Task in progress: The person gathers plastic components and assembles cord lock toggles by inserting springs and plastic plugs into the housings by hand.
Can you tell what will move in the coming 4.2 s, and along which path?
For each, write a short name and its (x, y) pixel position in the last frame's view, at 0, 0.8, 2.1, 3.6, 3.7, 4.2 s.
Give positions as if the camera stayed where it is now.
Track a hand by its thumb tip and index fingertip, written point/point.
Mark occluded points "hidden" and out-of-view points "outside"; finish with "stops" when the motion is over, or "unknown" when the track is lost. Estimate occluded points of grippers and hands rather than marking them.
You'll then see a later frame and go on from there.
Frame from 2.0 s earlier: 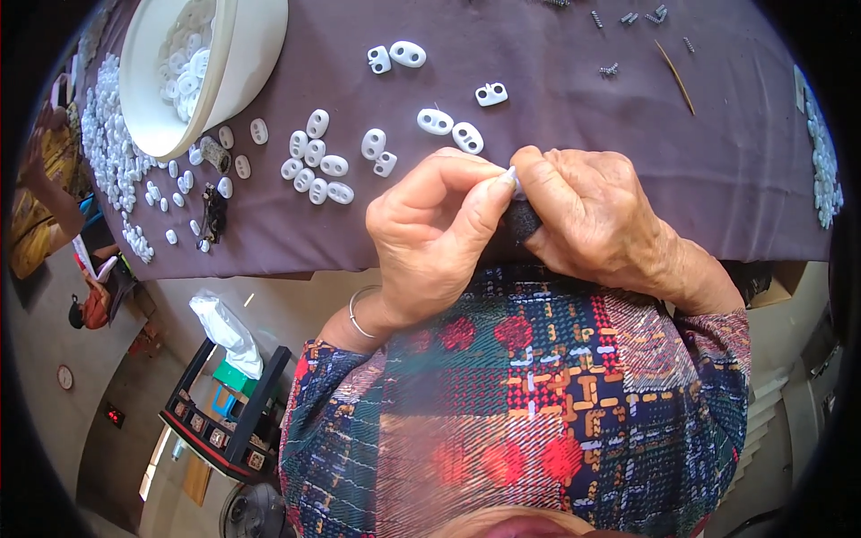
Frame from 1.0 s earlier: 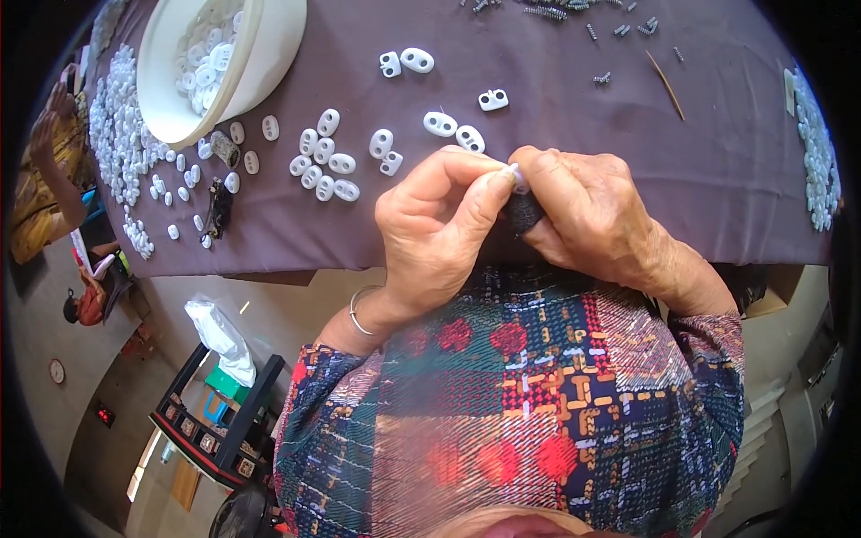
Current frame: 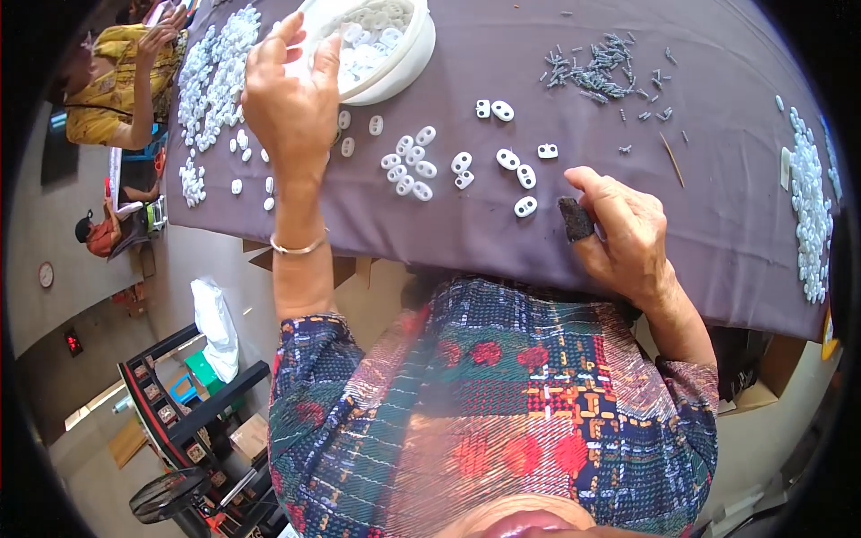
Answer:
white plastic plug: (483, 109) (546, 176) (681, 156) (611, 177) stops
small metal spring: (624, 149) (624, 149) hidden (603, 148) (598, 148) (584, 159)
left hand: (338, 38)/(319, 30) (538, 180)/(535, 167) (608, 139)/(597, 125) (603, 143)/(598, 156) (596, 142)/(590, 153) (580, 161)/(574, 154)
right hand: (581, 213)/(573, 173) (584, 204)/(575, 177) (684, 174)/(682, 157) (638, 186)/(633, 159) (639, 189)/(631, 154) (630, 196)/(624, 168)

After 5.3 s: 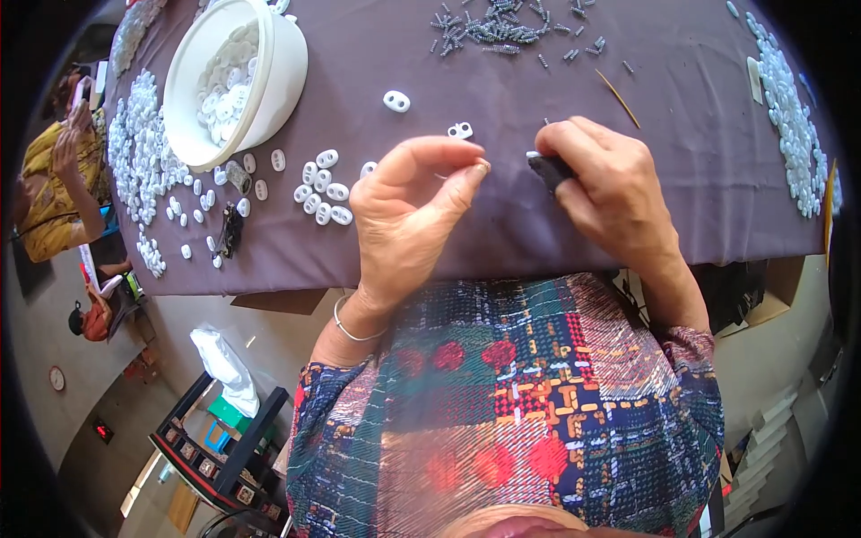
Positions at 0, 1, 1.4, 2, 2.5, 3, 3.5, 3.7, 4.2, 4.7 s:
white plastic plug: (534, 156) (500, 168) (496, 162) (515, 158) (521, 175) (504, 185) stops
small metal spring: hidden (490, 175) (483, 169) (473, 184) (480, 185) (495, 196) (491, 192) stops
left hand: (479, 176)/(472, 156) (484, 184)/(464, 146) (484, 180)/(459, 133) (434, 177)/(421, 160) (463, 190)/(462, 171) (482, 201)/(464, 169) (481, 197)/(463, 168) stops
right hand: (569, 171)/(557, 148) (532, 172)/(517, 158) (524, 164)/(509, 157) (545, 170)/(526, 155) (545, 178)/(533, 169) (548, 193)/(521, 178) (548, 195)/(522, 179) (549, 195)/(523, 179) (546, 194)/(521, 176) (543, 192)/(517, 177)

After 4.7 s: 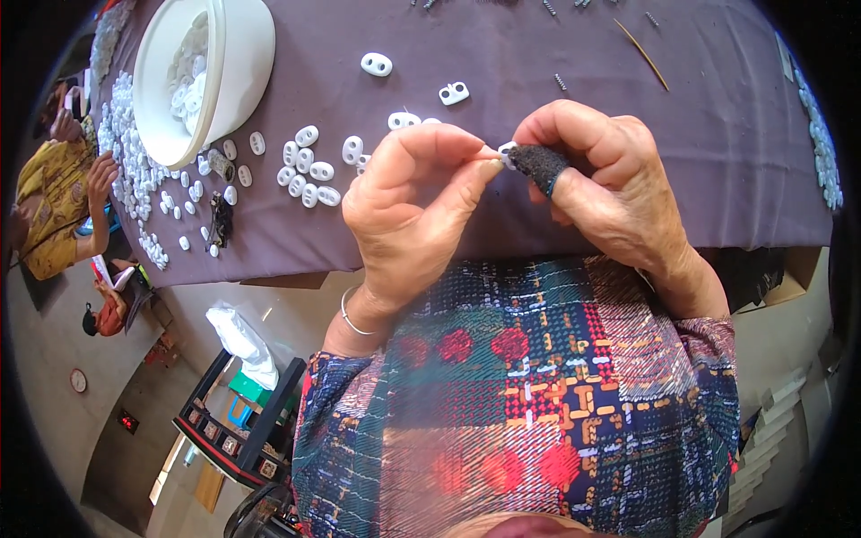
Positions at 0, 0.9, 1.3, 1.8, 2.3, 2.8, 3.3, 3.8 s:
white plastic plug: (509, 153) (501, 149) (510, 141) (513, 142) (498, 141) (523, 118) stops
white oval cord lock housing: (377, 65) (377, 65) (377, 65) (377, 65) (377, 65) (376, 65) (377, 95) (381, 92)
small metal spring: (502, 160) (493, 159) (494, 151) (506, 154) (493, 153) (503, 126) stops
left hand: (489, 165)/(466, 142) (487, 160)/(469, 132) (462, 152)/(454, 128) (500, 158)/(482, 153) (487, 163)/(468, 152) (377, 76)/(352, 56) (368, 100)/(360, 89) (390, 94)/(365, 82)
right hand: (557, 164)/(527, 145) (551, 164)/(517, 150) (554, 163)/(522, 149) (554, 162)/(530, 147) (534, 147)/(515, 147) (557, 139)/(536, 124) stops

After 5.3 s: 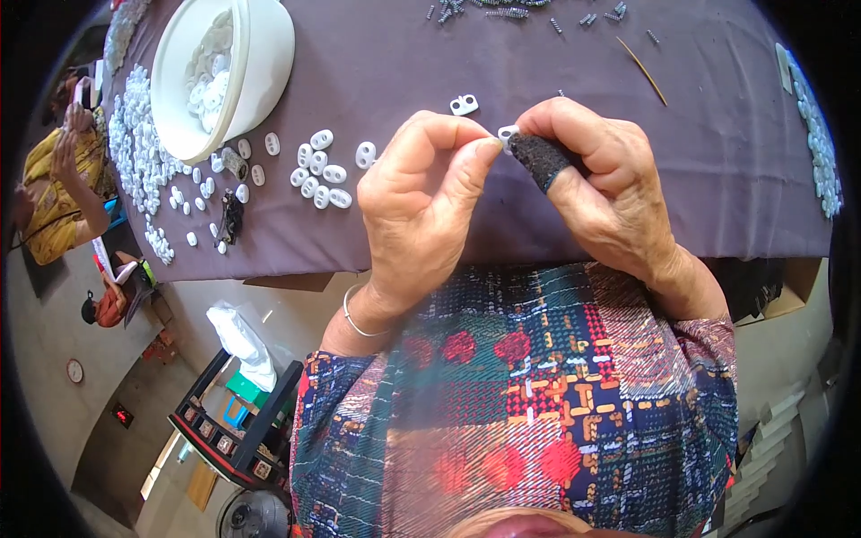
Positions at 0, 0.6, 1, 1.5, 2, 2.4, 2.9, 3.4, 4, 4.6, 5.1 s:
white plastic plug: (509, 136) (510, 133) (512, 125) (518, 124) (518, 118) (517, 126) (516, 131) (516, 134) (508, 143) (506, 149) (499, 155)
white oval cord lock housing: hidden hidden hidden hidden (476, 150) (464, 135) (489, 157) (484, 148) (488, 152) (493, 156) (489, 159)
small metal spring: (502, 144) (501, 140) (507, 130) (508, 129) (500, 124) (499, 131) (500, 137) (503, 142) (500, 149) hidden hidden
left hand: (488, 147)/(480, 143) (484, 147)/(488, 137) (494, 130)/(495, 128) (495, 128)/(498, 124) (482, 118)/(491, 115) (450, 125)/(458, 106) (474, 144)/(485, 129) (465, 140)/(472, 124) (471, 144)/(476, 131) (478, 150)/(479, 135) (479, 155)/(476, 139)
right hand: (549, 156)/(528, 133) (558, 152)/(527, 132) (560, 151)/(532, 127) (569, 144)/(535, 126) (567, 139)/(532, 118) (566, 146)/(530, 127) (560, 152)/(530, 130) (568, 161)/(538, 135) (560, 165)/(534, 142) (559, 167)/(527, 151) (541, 161)/(520, 154)

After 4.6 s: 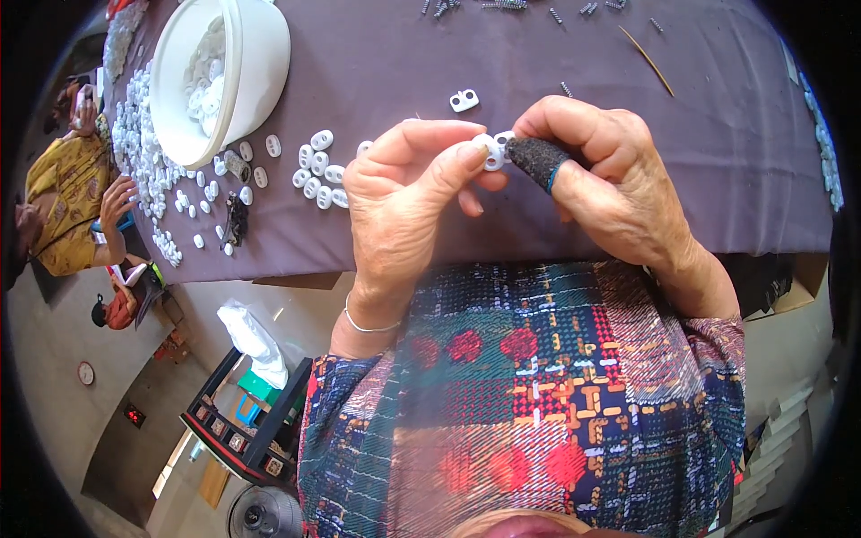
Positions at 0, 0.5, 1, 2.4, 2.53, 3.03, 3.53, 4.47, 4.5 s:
left hand: (475, 146)/(476, 131) (476, 151)/(474, 135) (474, 147)/(475, 133) (477, 152)/(473, 145) (475, 154)/(477, 146) (484, 160)/(487, 162) stops
right hand: (558, 161)/(526, 145) (541, 155)/(518, 149) (546, 161)/(517, 156) (519, 185)/(526, 156) (507, 187)/(529, 158) (511, 182)/(528, 160) (500, 185)/(522, 163) (508, 186)/(523, 173) (510, 187)/(518, 166)

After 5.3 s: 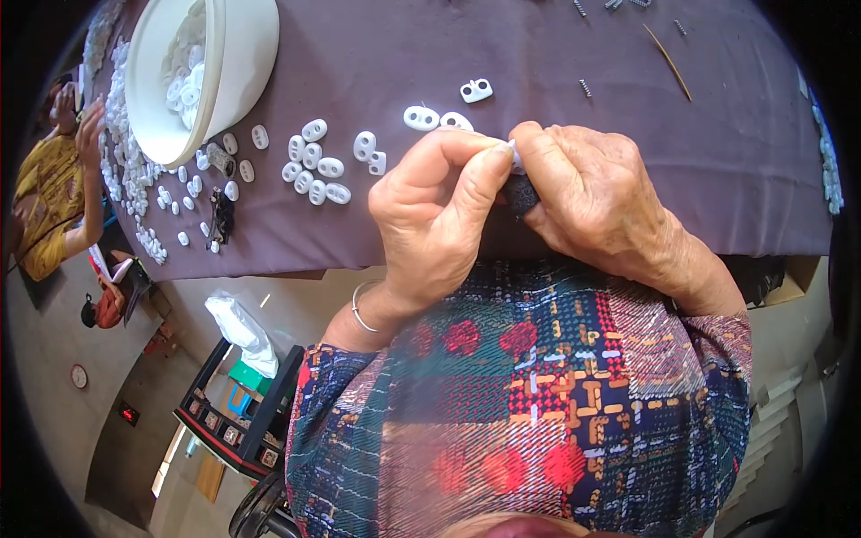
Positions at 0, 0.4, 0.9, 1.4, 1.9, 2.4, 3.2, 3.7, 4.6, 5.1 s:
white oval cord lock housing: (515, 157) (517, 154) (459, 134) (380, 114) hidden hidden hidden hidden hidden hidden
white plastic plug: (476, 90) (476, 90) (476, 90) (476, 90) (476, 90) (476, 90) (531, 117) (677, 49) (583, 84) (552, 105)
small metal spring: (580, 8) (580, 8) (580, 8) (580, 8) (580, 8) (580, 8) (580, 8) (580, 8) (556, 81) (537, 108)
left hand: (503, 154)/(506, 152) (502, 152)/(506, 151) (507, 151)/(511, 154) (333, 116)/(382, 107) (103, 127)/(116, 110) (418, 96)/(399, 75) (510, 123)/(511, 112) (514, 66)/(505, 45) (540, 86)/(521, 49) (536, 122)/(518, 84)
right hand: (530, 177)/(526, 143) (523, 173)/(523, 140) (521, 170)/(513, 135) (541, 139)/(509, 94) (568, 146)/(543, 109) (599, 105)/(578, 58) (566, 154)/(547, 121) (691, 82)/(668, 39) (624, 126)/(602, 82) (604, 137)/(578, 105)

